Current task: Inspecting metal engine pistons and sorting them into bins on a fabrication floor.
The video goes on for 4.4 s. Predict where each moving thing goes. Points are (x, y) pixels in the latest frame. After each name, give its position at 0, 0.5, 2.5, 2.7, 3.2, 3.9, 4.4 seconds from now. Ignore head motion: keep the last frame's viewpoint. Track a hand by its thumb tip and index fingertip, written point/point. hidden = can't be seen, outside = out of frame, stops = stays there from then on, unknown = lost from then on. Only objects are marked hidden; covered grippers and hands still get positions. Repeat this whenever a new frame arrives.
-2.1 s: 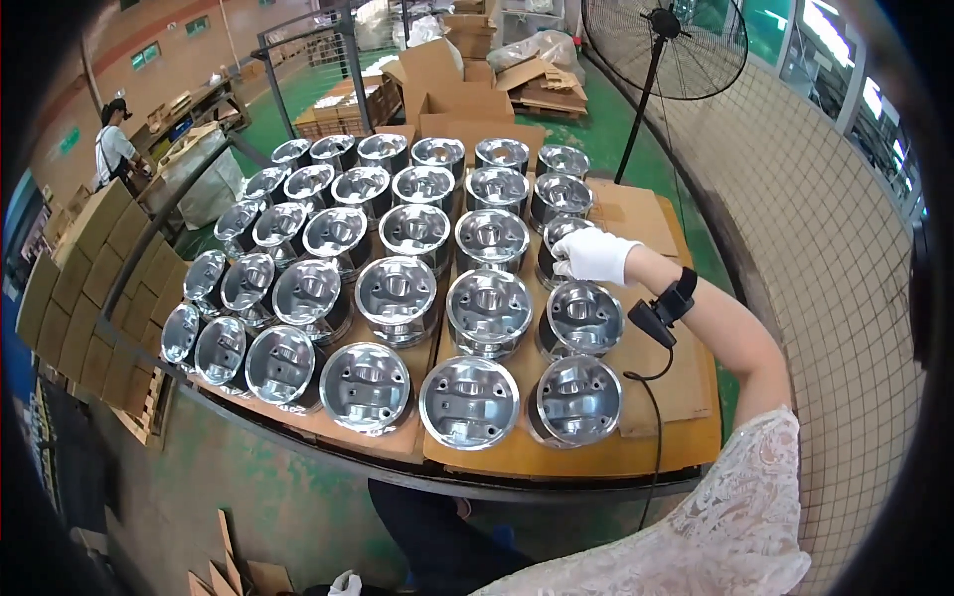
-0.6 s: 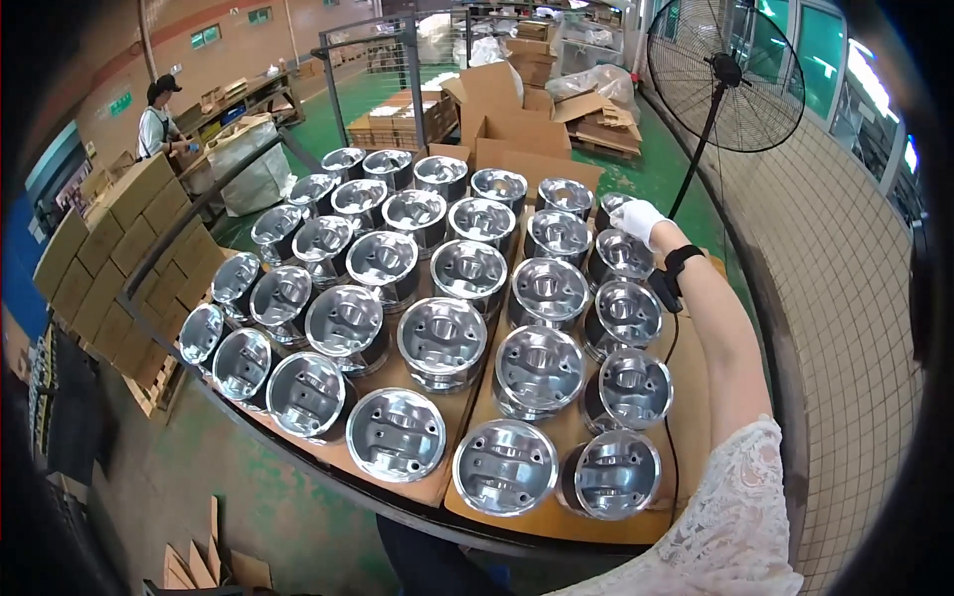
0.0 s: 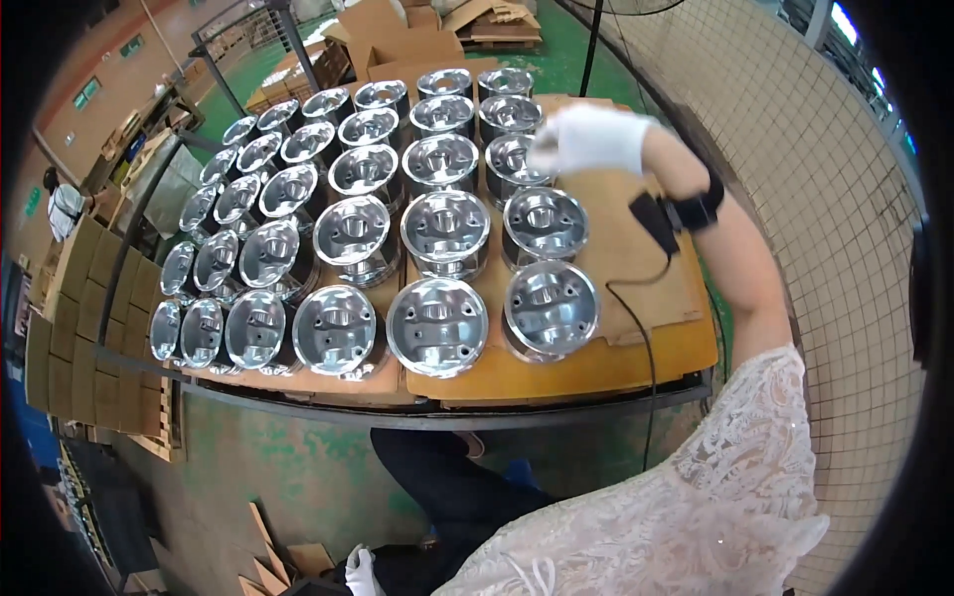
left hand: (364, 554)/(363, 549) (370, 569)/(366, 561) outside outside (572, 587)/outside outside outside
right hand: (532, 165)/(536, 157) (536, 292)/(522, 261) (386, 595)/(385, 594) (388, 581)/(387, 578) (397, 569)/(394, 566) outside (298, 531)/(315, 554)

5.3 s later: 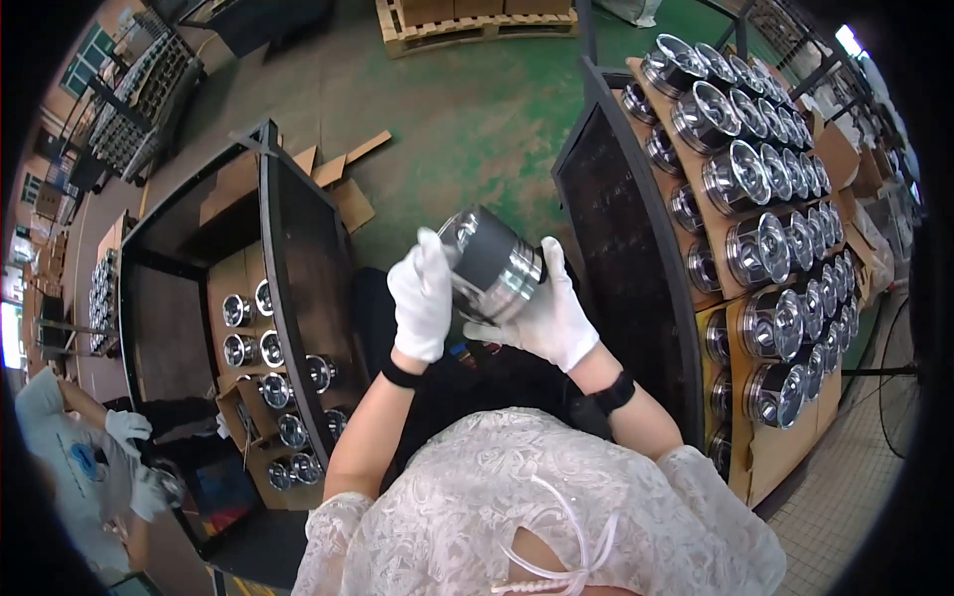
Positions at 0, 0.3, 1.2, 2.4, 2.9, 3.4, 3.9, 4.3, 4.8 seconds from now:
shiny metal piston: (489, 265) (482, 269) (505, 268) (477, 276) (547, 297) (648, 445) (780, 468) (774, 457) hidden
left hand: (429, 238)/(453, 259) (432, 247)/(471, 249) (433, 203)/(471, 215) (491, 309)/(429, 237) (565, 348)/(489, 234) (605, 440)/(643, 347) (562, 338)/(564, 305) (561, 334)/(564, 307) (490, 337)/(474, 305)
right hand: (550, 246)/(489, 259) (487, 296)/(501, 207) (514, 288)/(476, 275) (542, 241)/(489, 241) (589, 272)/(559, 252) (626, 427)/(621, 415) (773, 454)/(775, 458) (758, 445)/(762, 449) (761, 354)/(775, 341)

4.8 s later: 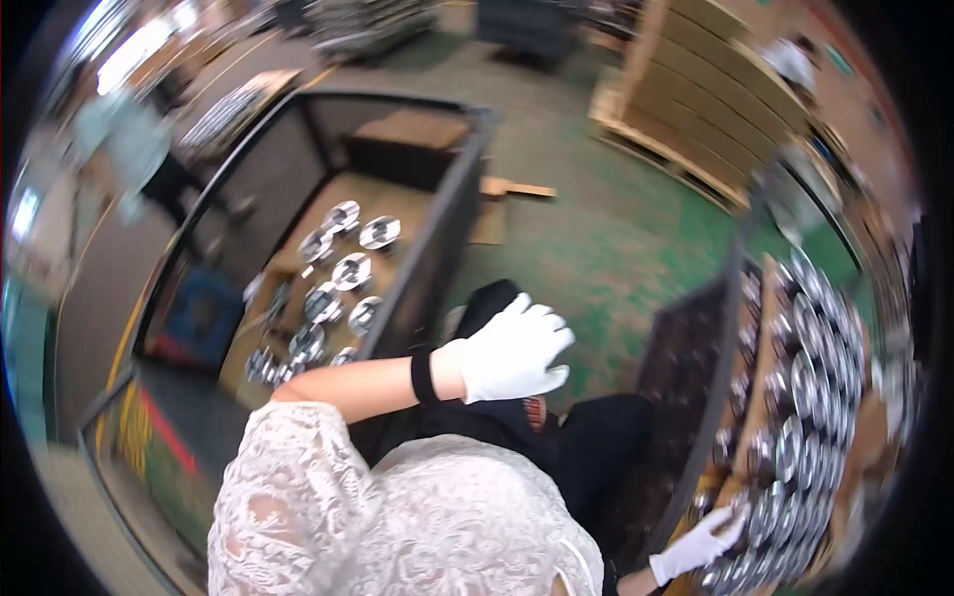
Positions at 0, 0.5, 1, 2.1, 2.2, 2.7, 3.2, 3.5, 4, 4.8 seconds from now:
shiny metal piston: (343, 218) (343, 218) (343, 218) (333, 240) (340, 237) (344, 262) (347, 207) (347, 128) (724, 155) outside
shiny metal piston: (379, 232) (379, 232) (379, 232) (371, 255) (375, 253) (376, 272) (361, 241) (324, 162) (631, 170) outside
shiny metal piston: (316, 246) (316, 246) (316, 246) (316, 246) (316, 246) (292, 270) (299, 266) (301, 256) (385, 255) (762, 274)
shiny metal piston: (352, 271) (352, 271) (352, 271) (352, 271) (352, 271) (322, 276) (327, 272) (315, 272) (366, 195) (775, 357)
left hand: (559, 371)/(562, 341) (275, 296)/(268, 301) (255, 336)/(253, 347) (336, 294)/(342, 301) (343, 288)/(343, 291) (317, 282)/(308, 279) (323, 282)/(313, 274) (319, 285)/(312, 289) (428, 139)/(428, 134) (751, 270)/(752, 263)
right hand: (732, 510)/(746, 506) (577, 251)/(572, 233) (457, 144)/(449, 141) (350, 254)/(343, 250) (358, 253)/(351, 250) (356, 271)/(350, 268) (344, 222)/(346, 225) (337, 144)/(340, 149) (680, 164)/(700, 174) outside

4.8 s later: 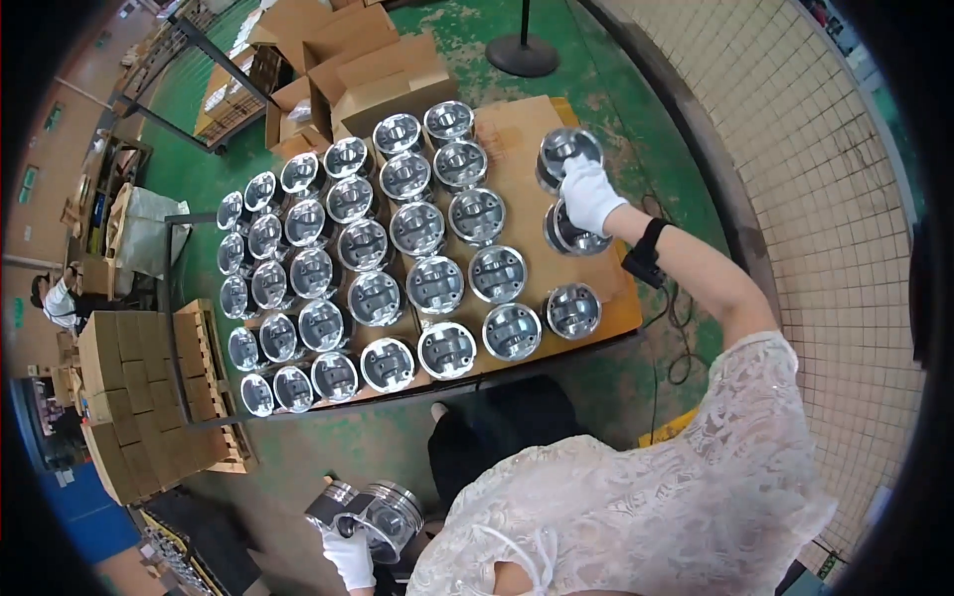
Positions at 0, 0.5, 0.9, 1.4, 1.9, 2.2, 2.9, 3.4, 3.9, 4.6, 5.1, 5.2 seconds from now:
shiny metal piston: (569, 159) (533, 202) (539, 200) (539, 200) (539, 200) (539, 200) hidden hidden hidden hidden hidden hidden
shiny metal piston: (577, 226) (549, 264) (558, 254) (558, 254) (558, 254) (558, 254) hidden hidden hidden hidden hidden hidden
shiny metal piston: (340, 510) (313, 313) (432, 132) (498, 87) (508, 114) (501, 109) hidden hidden hidden hidden hidden hidden
shiny metal piston: (389, 520) (397, 373) (469, 210) (509, 139) (527, 160) (520, 155) hidden hidden hidden hidden hidden hidden
shiny metal piston: (498, 539) (498, 539) (498, 539) (498, 539) (498, 539) (498, 539) (498, 539) (498, 539) (498, 539) (491, 525) (493, 520) (496, 517)
left hand: (354, 529)/(346, 524) (346, 381)/(334, 365) (432, 183)/(425, 178) (501, 120)/(492, 112) (521, 146)/(518, 134) (525, 152)/(526, 134) (451, 503)/(445, 485) (514, 569)/(511, 562) (590, 556)/(592, 549) (529, 536)/(529, 540) (527, 523)/(528, 519) (533, 524)/(534, 521)
right hand: (576, 198)/(574, 184) (541, 239)/(536, 224) (554, 249)/(545, 233) (654, 474)/(655, 466) (634, 537)/(630, 547) (686, 408)/(684, 398) (512, 345)/(485, 351) (402, 502)/(390, 505) outside (502, 539)/(508, 535) (498, 531)/(499, 530) (502, 527)/(502, 529)

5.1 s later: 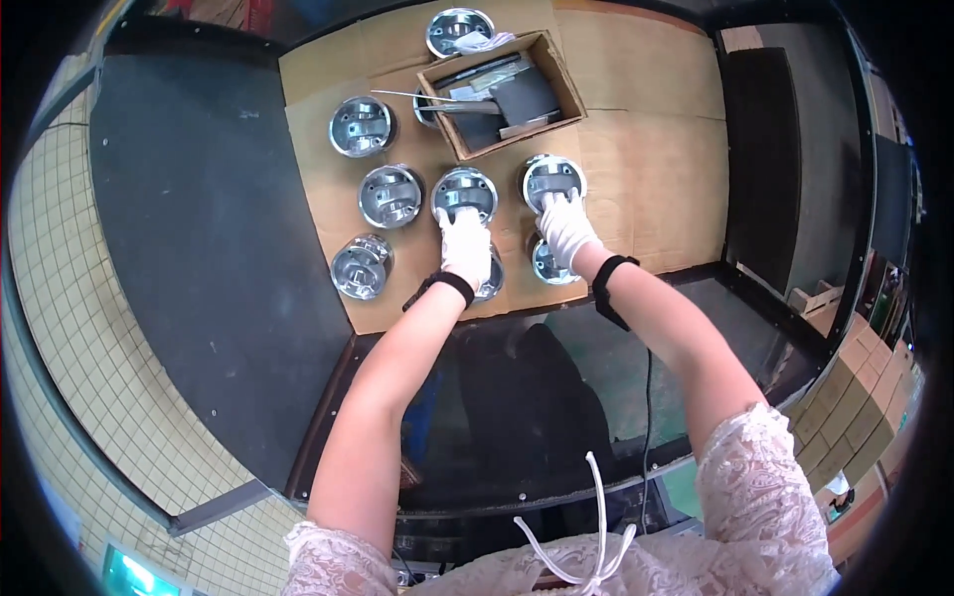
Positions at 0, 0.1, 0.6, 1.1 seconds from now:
shiny metal piston: (553, 185) (543, 183) (583, 194) (839, 521)
shiny metal piston: (555, 258) (545, 258) (561, 271) (717, 537)
shiny metal piston: (464, 198) (453, 199) (459, 208) (362, 348)
shiny metal piston: (483, 274) (474, 274) (477, 277) (441, 401)
left hand: (485, 239)/(479, 232) (472, 230)/(468, 223) (473, 236)/(470, 231) (380, 369)/(388, 341)
right hand: (552, 235)/(548, 221) (539, 231)/(539, 216) (570, 206)/(560, 208) (784, 518)/(786, 501)

